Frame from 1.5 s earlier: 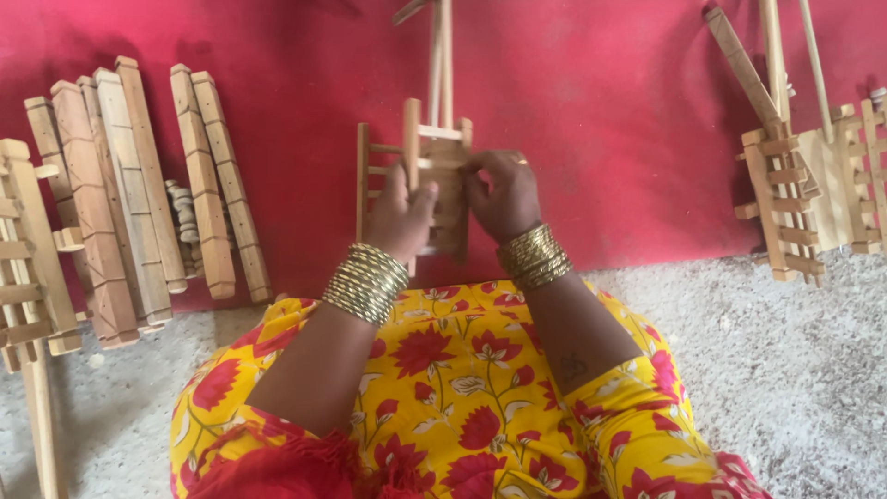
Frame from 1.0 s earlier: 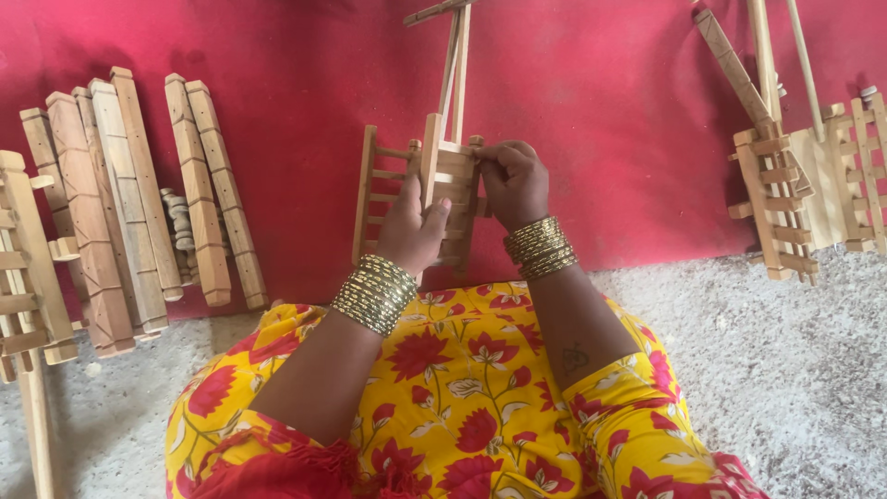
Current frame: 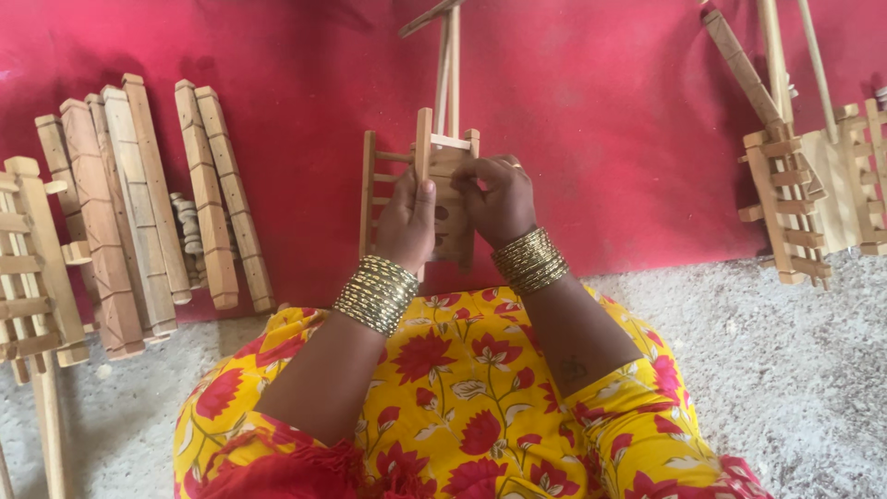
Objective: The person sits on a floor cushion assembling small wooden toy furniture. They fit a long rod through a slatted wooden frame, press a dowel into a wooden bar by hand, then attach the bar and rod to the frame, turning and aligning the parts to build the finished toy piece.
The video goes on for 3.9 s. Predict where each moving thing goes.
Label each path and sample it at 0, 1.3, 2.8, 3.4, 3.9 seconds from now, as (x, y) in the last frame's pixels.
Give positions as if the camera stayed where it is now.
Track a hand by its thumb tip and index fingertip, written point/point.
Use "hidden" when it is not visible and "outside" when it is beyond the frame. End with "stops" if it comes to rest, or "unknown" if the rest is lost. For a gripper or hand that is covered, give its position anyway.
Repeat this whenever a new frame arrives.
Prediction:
wooden toy cart with slatted sides and long pole: (438, 177) (438, 178) (459, 183) (439, 171) (438, 170)
left hand: (428, 177)/(424, 157) (424, 176)/(420, 157) (452, 204)/(433, 171) (437, 190)/(426, 164) (423, 179)/(426, 168)
right hand: (463, 178)/(461, 176) (462, 179)/(464, 173) (479, 157)/(482, 154) (460, 175)/(460, 169) (446, 194)/(446, 197)

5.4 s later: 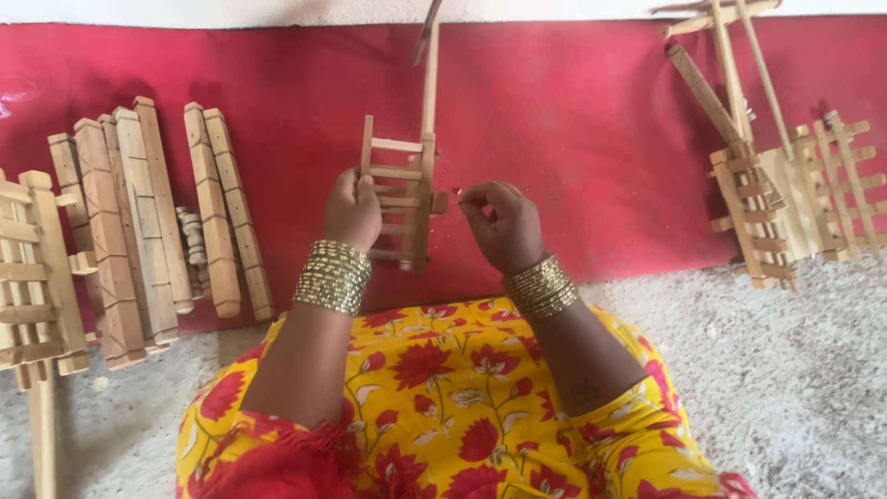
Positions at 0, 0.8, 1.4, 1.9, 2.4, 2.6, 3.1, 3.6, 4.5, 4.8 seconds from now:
wooden toy cart with slatted sides and long pole: (413, 187) (431, 192) (421, 193) (433, 198) (422, 189) (421, 187) (421, 181) (415, 184) (436, 179) (443, 183)
left hand: (364, 173)/(369, 168) (399, 185)/(390, 192) (368, 196)/(370, 198) (384, 196)/(384, 195) (381, 193)/(381, 198) (379, 195)/(380, 202) (384, 192)/(380, 193) (378, 192)/(376, 199) (405, 188)/(399, 187) (416, 188)/(410, 194)
right hand: (461, 206)/(462, 205) (472, 201)/(469, 196) (471, 203)/(469, 199) (470, 203)/(460, 200) (445, 213)/(442, 186) (457, 202)/(450, 188) (432, 211)/(427, 206) (430, 212)/(432, 207) (453, 192)/(449, 193) (468, 188)/(459, 187)

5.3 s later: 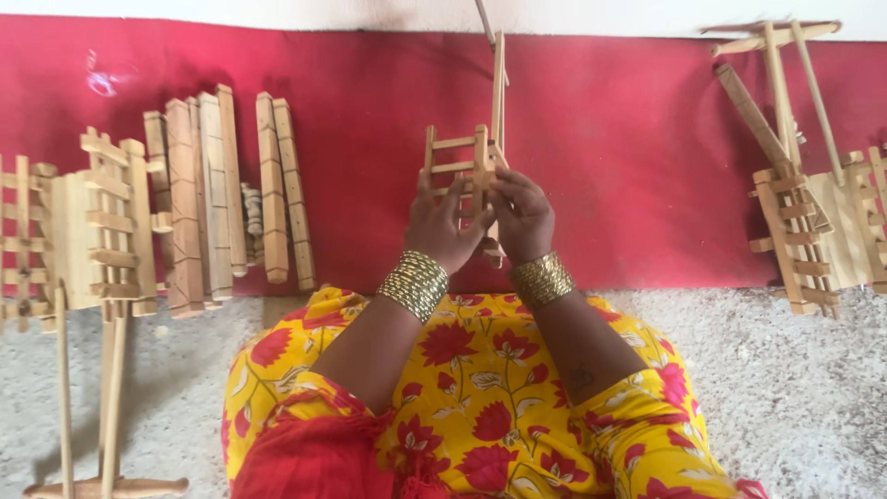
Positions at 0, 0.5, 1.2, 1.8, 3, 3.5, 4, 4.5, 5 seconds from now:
wooden toy cart with slatted sides and long pole: (477, 172) (453, 182) (440, 179) (442, 154) (445, 162) (455, 174) (480, 194) (485, 196) (489, 194)
left hand: (489, 218)/(459, 175) (454, 241)/(421, 189) (442, 217)/(413, 194) (448, 203)/(415, 185) (445, 201)/(413, 187) (456, 213)/(425, 197) (474, 246)/(444, 218) (466, 233)/(449, 217) (473, 247)/(457, 213)
right hand: (489, 192)/(491, 186) (469, 219)/(469, 212) (446, 242)/(439, 244) (481, 220)/(466, 215) (475, 228)/(458, 212) (501, 186)/(497, 185) (517, 175)/(518, 167) (534, 169)/(545, 155) (530, 162)/(528, 165)

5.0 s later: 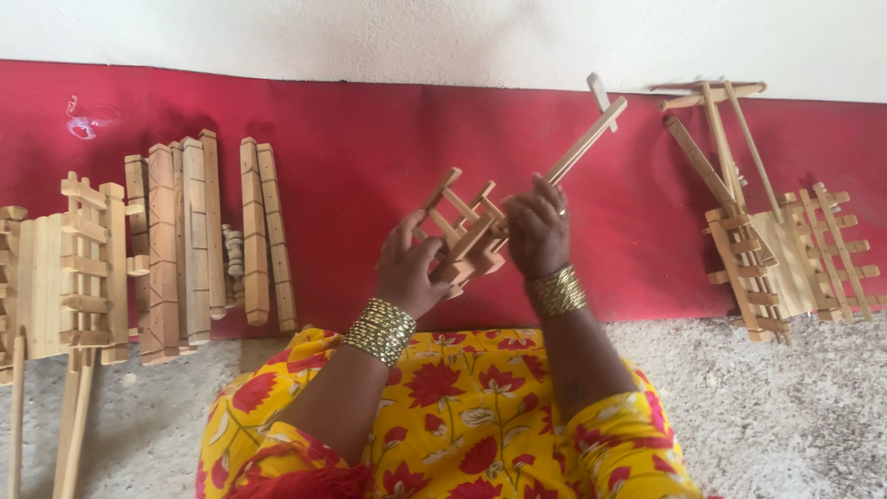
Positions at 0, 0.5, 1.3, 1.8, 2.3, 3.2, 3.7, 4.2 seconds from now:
wooden toy cart with slatted sides and long pole: (473, 233) (481, 235) (468, 224) (465, 231) (451, 220) (452, 224) stops
left hand: (458, 283)/(442, 251) (460, 290)/(447, 250) (450, 270)/(432, 246) (453, 277)/(433, 250) (437, 260)/(419, 235) (423, 251)/(420, 236) (428, 249)/(431, 241) (426, 247)/(429, 236)
right hand: (511, 202)/(508, 205) (525, 208)/(518, 214) (550, 140)/(541, 151) (534, 174)/(527, 179) (510, 184)/(505, 190) (549, 94)/(540, 102) (564, 78)/(557, 80) (582, 69)/(573, 74)

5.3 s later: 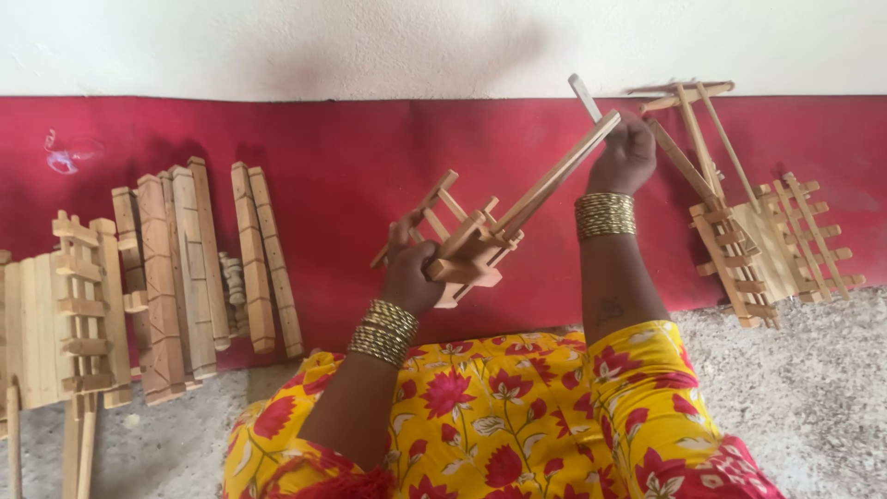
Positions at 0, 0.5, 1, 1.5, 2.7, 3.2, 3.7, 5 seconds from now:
wooden toy cart with slatted sides and long pole: (471, 245) (464, 238) (464, 238) (487, 249) (463, 243) (456, 243) (456, 241) (444, 223)
left hand: (443, 270)/(438, 262) (443, 265)/(434, 258) (448, 267)/(444, 258) (474, 279)/(471, 268) (441, 271)/(431, 260) (435, 270)/(428, 254) (439, 266)/(429, 251) (430, 255)/(420, 240)
right hand: (627, 110)/(624, 108) (572, 139)/(569, 144) (482, 199)/(480, 203) (521, 233)/(519, 233) (490, 223)/(496, 215) (483, 233)/(495, 225) (489, 224)/(487, 224) (460, 265)/(432, 243)

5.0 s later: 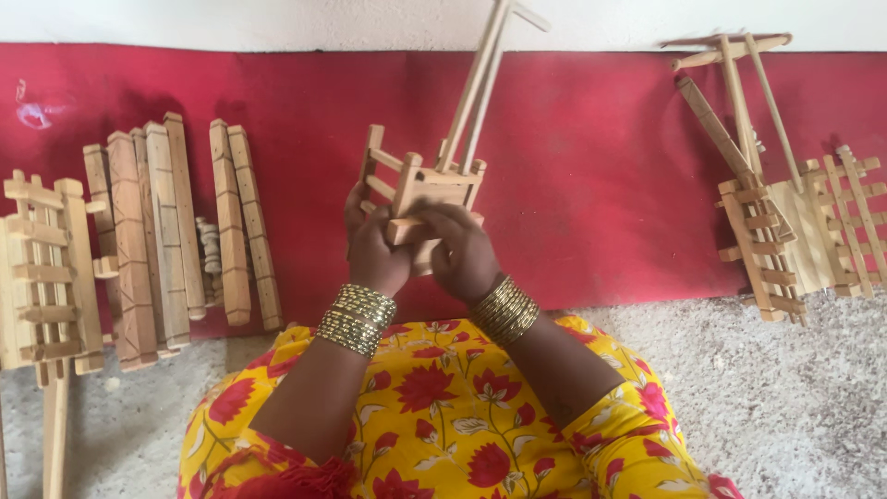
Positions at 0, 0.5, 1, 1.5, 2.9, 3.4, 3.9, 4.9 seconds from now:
wooden toy cart with slatted sides and long pole: (431, 194) (424, 193) (413, 194) (420, 201) (422, 191) (409, 178) (415, 192) (416, 190)
left hand: (417, 228)/(406, 212) (410, 224)/(397, 208) (402, 223)/(390, 200) (410, 228)/(397, 204) (414, 223)/(398, 204) (410, 215)/(383, 196) (409, 212)/(386, 193) (403, 206)/(387, 197)
right hand: (446, 241)/(416, 217) (459, 224)/(429, 205) (460, 211)/(451, 202) (477, 202)/(473, 194) (471, 205)/(464, 203) (413, 249)/(410, 247) (421, 253)/(417, 248) (438, 249)/(417, 246)

